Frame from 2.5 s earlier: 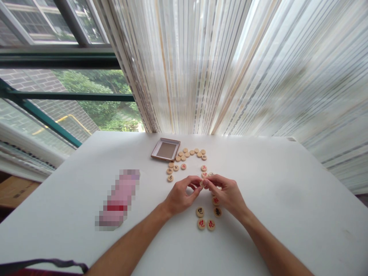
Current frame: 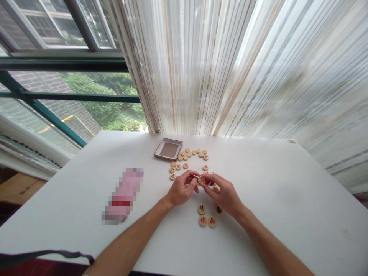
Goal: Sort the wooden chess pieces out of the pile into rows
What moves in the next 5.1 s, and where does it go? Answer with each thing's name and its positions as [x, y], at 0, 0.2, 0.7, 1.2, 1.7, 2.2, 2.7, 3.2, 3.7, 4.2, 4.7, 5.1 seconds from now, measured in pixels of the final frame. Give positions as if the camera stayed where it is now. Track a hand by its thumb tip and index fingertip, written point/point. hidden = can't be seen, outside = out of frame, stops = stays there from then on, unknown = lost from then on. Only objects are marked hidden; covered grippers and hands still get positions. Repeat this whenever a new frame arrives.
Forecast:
left hand: [199, 179]/[200, 176] [201, 182]/[201, 176] [203, 186]/[203, 177] [204, 189]/[204, 180] [203, 184]/[202, 175] [201, 181]/[202, 175] [204, 185]/[200, 182] [201, 181]/[203, 177] [204, 184]/[203, 176] [205, 187]/[205, 179] [203, 189]/[204, 181] [203, 192]/[204, 183]
right hand: [205, 184]/[201, 178] [205, 184]/[201, 177] [206, 182]/[203, 177] [207, 181]/[204, 179] [206, 183]/[203, 176] [206, 184]/[203, 177] [203, 189]/[200, 183] [205, 185]/[203, 180] [207, 181]/[203, 177] [205, 184]/[205, 180] [206, 182]/[204, 182] [225, 167]/[224, 164]

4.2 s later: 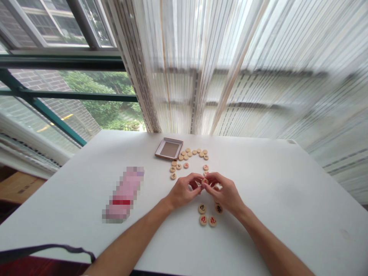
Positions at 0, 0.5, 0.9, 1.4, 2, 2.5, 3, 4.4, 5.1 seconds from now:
round wooden chess piece with red character: [205, 182] [204, 184] [204, 186] [205, 193] [208, 192] stops
left hand: [205, 188]/[205, 179] [204, 190]/[204, 181] [204, 193]/[204, 183] [204, 198]/[204, 191] [207, 195]/[209, 193] [207, 193]/[210, 191] [208, 193]/[210, 191] [208, 193]/[210, 192] [201, 185]/[203, 181]
right hand: [205, 184]/[205, 181] [206, 182]/[205, 183] [226, 167]/[224, 165] [232, 162]/[231, 161] stops

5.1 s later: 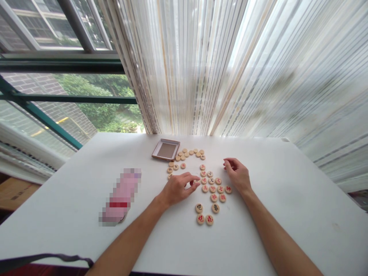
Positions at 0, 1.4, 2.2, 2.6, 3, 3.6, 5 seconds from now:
round wooden chess piece with black character: [170, 176] [179, 181] [199, 180] [201, 179] [200, 177] [200, 179] hidden
left hand: [197, 184]/[199, 180] [180, 184]/[180, 181] [198, 179]/[195, 178] [199, 180]/[200, 175] [199, 183]/[199, 175] [198, 182]/[199, 176] [202, 189]/[204, 180]
right hand: [226, 161]/[225, 161] [223, 166]/[220, 164] [203, 186]/[199, 179] [203, 184]/[200, 176] [205, 183]/[200, 176] [204, 184]/[200, 176] [203, 182]/[205, 184]

